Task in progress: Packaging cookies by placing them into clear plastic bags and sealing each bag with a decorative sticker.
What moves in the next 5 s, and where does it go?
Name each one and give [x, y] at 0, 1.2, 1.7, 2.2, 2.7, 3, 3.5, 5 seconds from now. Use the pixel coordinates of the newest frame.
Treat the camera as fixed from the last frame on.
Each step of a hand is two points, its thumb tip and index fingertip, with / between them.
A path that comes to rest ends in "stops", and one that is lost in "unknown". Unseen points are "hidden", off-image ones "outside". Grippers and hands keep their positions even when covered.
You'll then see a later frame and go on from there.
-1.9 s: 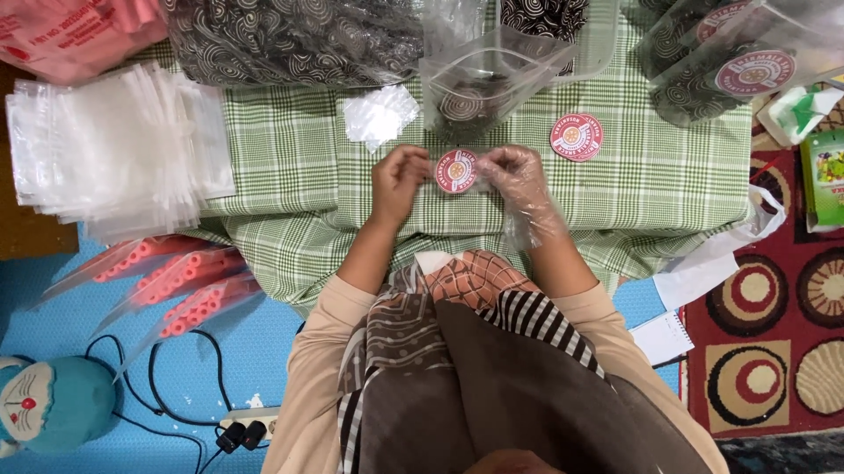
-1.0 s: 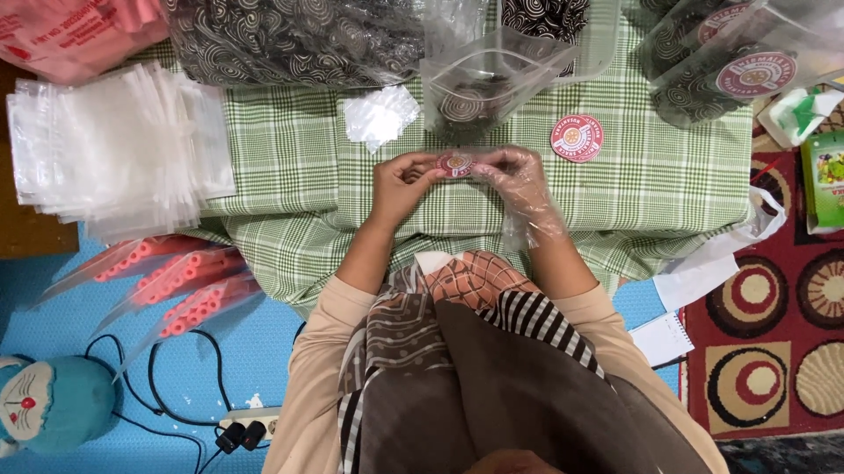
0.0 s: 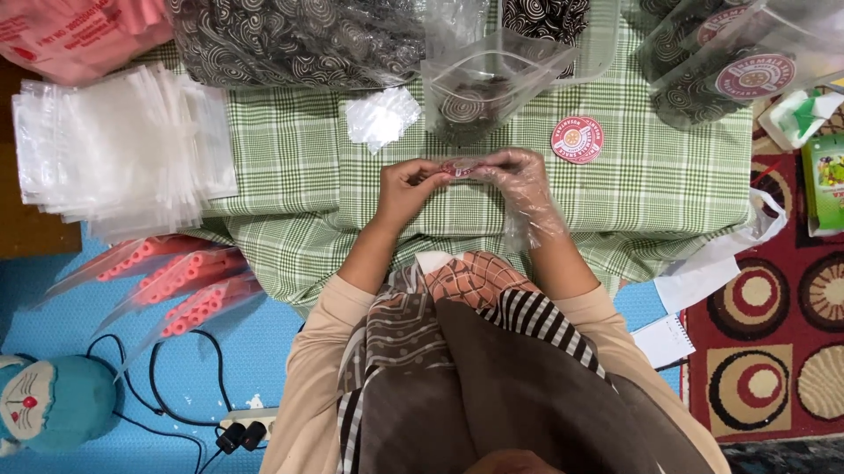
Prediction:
round pink label sticker: [455, 170] [547, 114] [540, 125] [622, 112] [648, 88] [582, 140] [515, 173] [480, 188]
small clear bag of swirl cookies: [479, 88] [466, 87] [474, 103] [491, 149] [496, 158] [497, 160] [494, 178] [487, 189]
left hand: [448, 178]/[442, 169] [466, 143]/[447, 85] [450, 158]/[444, 111] [443, 180]/[453, 137] [437, 187]/[457, 150] [448, 189]/[460, 150] [446, 193]/[459, 157] [448, 188]/[459, 162]
right hand: [476, 175]/[485, 164] [560, 131]/[567, 138] [561, 129]/[566, 133] [637, 117]/[656, 107] [675, 93]/[694, 81] [604, 143]/[617, 120] [545, 172]/[536, 158] [513, 188]/[509, 190]

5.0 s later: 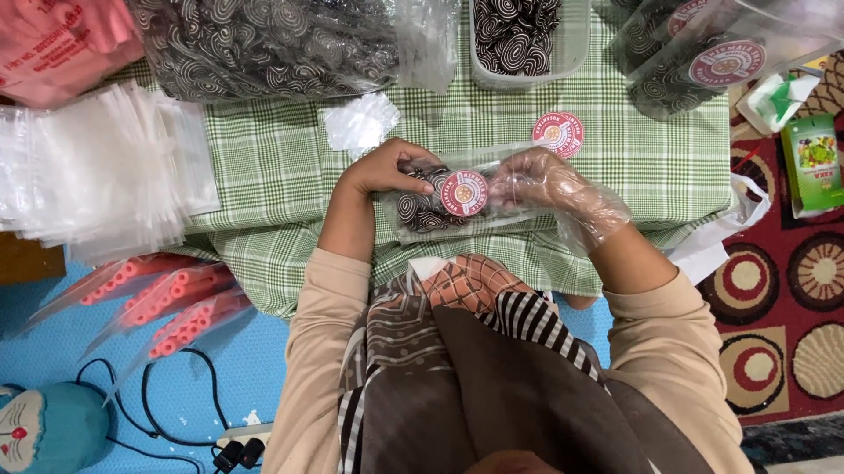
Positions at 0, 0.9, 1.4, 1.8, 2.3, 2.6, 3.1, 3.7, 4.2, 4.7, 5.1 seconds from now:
round pink label sticker: [463, 194] [466, 184] [473, 155] [464, 163] [460, 184] [448, 193] [449, 197] [463, 170] [485, 135] [493, 149] [491, 157]
small clear bag of swirl cookies: [470, 194] [475, 179] [476, 149] [465, 160] [464, 179] [459, 187] [457, 190] [468, 167] [477, 138] [482, 147] [484, 150]
left hand: [432, 194]/[442, 168] [431, 191]/[440, 159] [437, 167]/[440, 145] [444, 181]/[453, 140] [446, 181]/[447, 153] [444, 154]/[441, 146] [413, 126]/[454, 131] [434, 179]/[455, 141] [434, 162]/[416, 101] [432, 157]/[413, 91] [436, 154]/[428, 117]
right hand: [495, 192]/[491, 194] [566, 140]/[553, 132] [541, 131]/[550, 103] [485, 120]/[473, 109] [480, 141]/[467, 127] [463, 145]/[458, 133] [474, 125]/[489, 83] [499, 106]/[512, 117] [549, 116]/[545, 126] [521, 149]/[510, 142] [536, 146]/[529, 140]

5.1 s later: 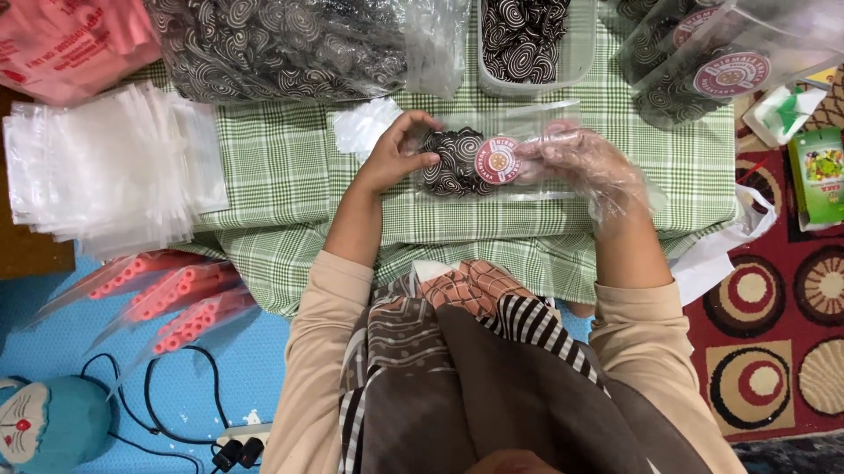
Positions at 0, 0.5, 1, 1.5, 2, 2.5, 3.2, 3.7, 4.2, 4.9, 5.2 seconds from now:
round pink label sticker: [497, 161] [493, 162] [483, 174] [488, 171] [478, 174] [477, 168] [478, 170] [478, 170] [475, 177] [481, 185] [477, 204]
small clear bag of swirl cookies: [491, 154] [487, 162] [485, 169] [484, 168] [484, 169] [483, 166] [486, 166] [484, 163] [481, 172] [485, 175] [475, 192]
left hand: [443, 158]/[435, 121] [441, 161]/[438, 134] [450, 174]/[441, 135] [455, 172]/[438, 133] [457, 168]/[438, 133] [456, 171]/[437, 133] [456, 170]/[435, 132] [457, 169]/[424, 113] [454, 170]/[425, 114] [436, 161]/[445, 136] [432, 189]/[453, 172]
right hand: [542, 151]/[535, 144] [550, 146]/[532, 152] [542, 165]/[529, 167] [534, 177]/[517, 175] [537, 165]/[521, 173] [527, 153]/[514, 159] [531, 172]/[537, 158] [523, 165]/[571, 138] [514, 188]/[532, 151] [526, 180]/[530, 161] [506, 174]/[510, 158]

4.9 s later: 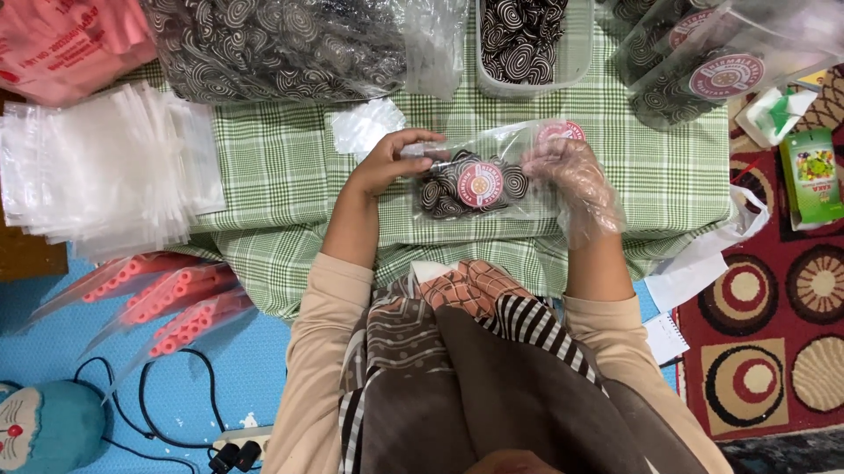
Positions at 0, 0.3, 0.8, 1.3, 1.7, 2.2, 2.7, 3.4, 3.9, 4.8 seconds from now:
round pink label sticker: [479, 184] [475, 204] [447, 222] [450, 204] [458, 193] [459, 190] [457, 189] [465, 188] [462, 190] [461, 198]
small clear bag of swirl cookies: [483, 175] [472, 192] [447, 212] [449, 197] [460, 187] [459, 185] [459, 186] [464, 183] [461, 186] [458, 193]
left hand: [434, 161]/[443, 136] [430, 189]/[450, 172] [452, 187]/[453, 182] [445, 168]/[448, 164] [448, 157]/[451, 153] [450, 158]/[453, 148] [447, 150]/[449, 138] [457, 176]/[450, 160] [454, 163]/[453, 149] [454, 164]/[455, 152]
right hand: [523, 180]/[528, 160] [503, 174]/[507, 158] [465, 176]/[460, 172] [470, 155]/[476, 139] [495, 138]/[489, 154] [468, 148]/[472, 147] [473, 134]/[474, 146] [478, 150]/[477, 133] [482, 156]/[478, 141] [468, 169]/[468, 150]

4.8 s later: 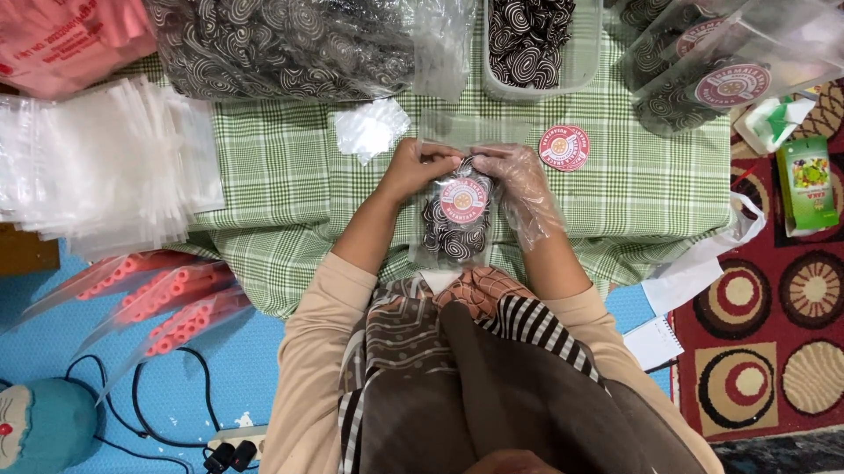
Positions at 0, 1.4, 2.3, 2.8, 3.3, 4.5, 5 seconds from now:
left hand: [457, 166]/[457, 154] [459, 162]/[460, 151] [456, 166]/[458, 158] [458, 173]/[461, 162] [462, 173]/[464, 164] [440, 139]/[447, 139] [454, 175]/[442, 170]
right hand: [471, 171]/[471, 152] [484, 133]/[485, 126] [463, 134]/[471, 139] [472, 144]/[477, 142] [495, 169]/[504, 142] [475, 152]/[484, 148] [483, 153]/[487, 156]

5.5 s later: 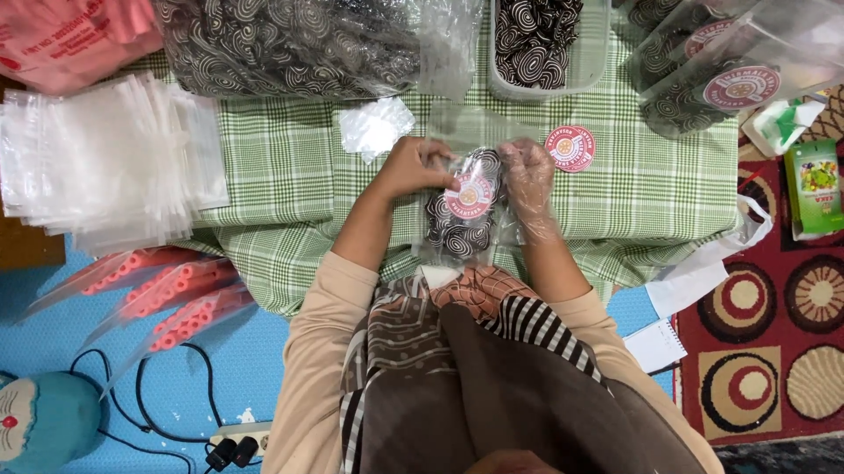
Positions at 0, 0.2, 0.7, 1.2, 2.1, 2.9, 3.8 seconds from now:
round pink label sticker: [468, 195] [469, 193] [466, 192] [455, 195] [453, 198] [451, 202] [449, 208]
small clear bag of swirl cookies: [466, 188] [466, 186] [464, 185] [458, 187] [454, 191] [451, 195] [448, 200]
left hand: [458, 189]/[451, 162] [458, 183]/[454, 168] [461, 169]/[462, 150] [452, 158]/[456, 144] [454, 158]/[454, 151] [450, 148]/[453, 146] [453, 155]/[458, 150]
right hand: [501, 146]/[503, 154] [508, 137]/[510, 148] [506, 138]/[504, 145] [493, 143]/[497, 156] [491, 148]/[497, 159] [484, 155]/[492, 158] [466, 165]/[476, 159]

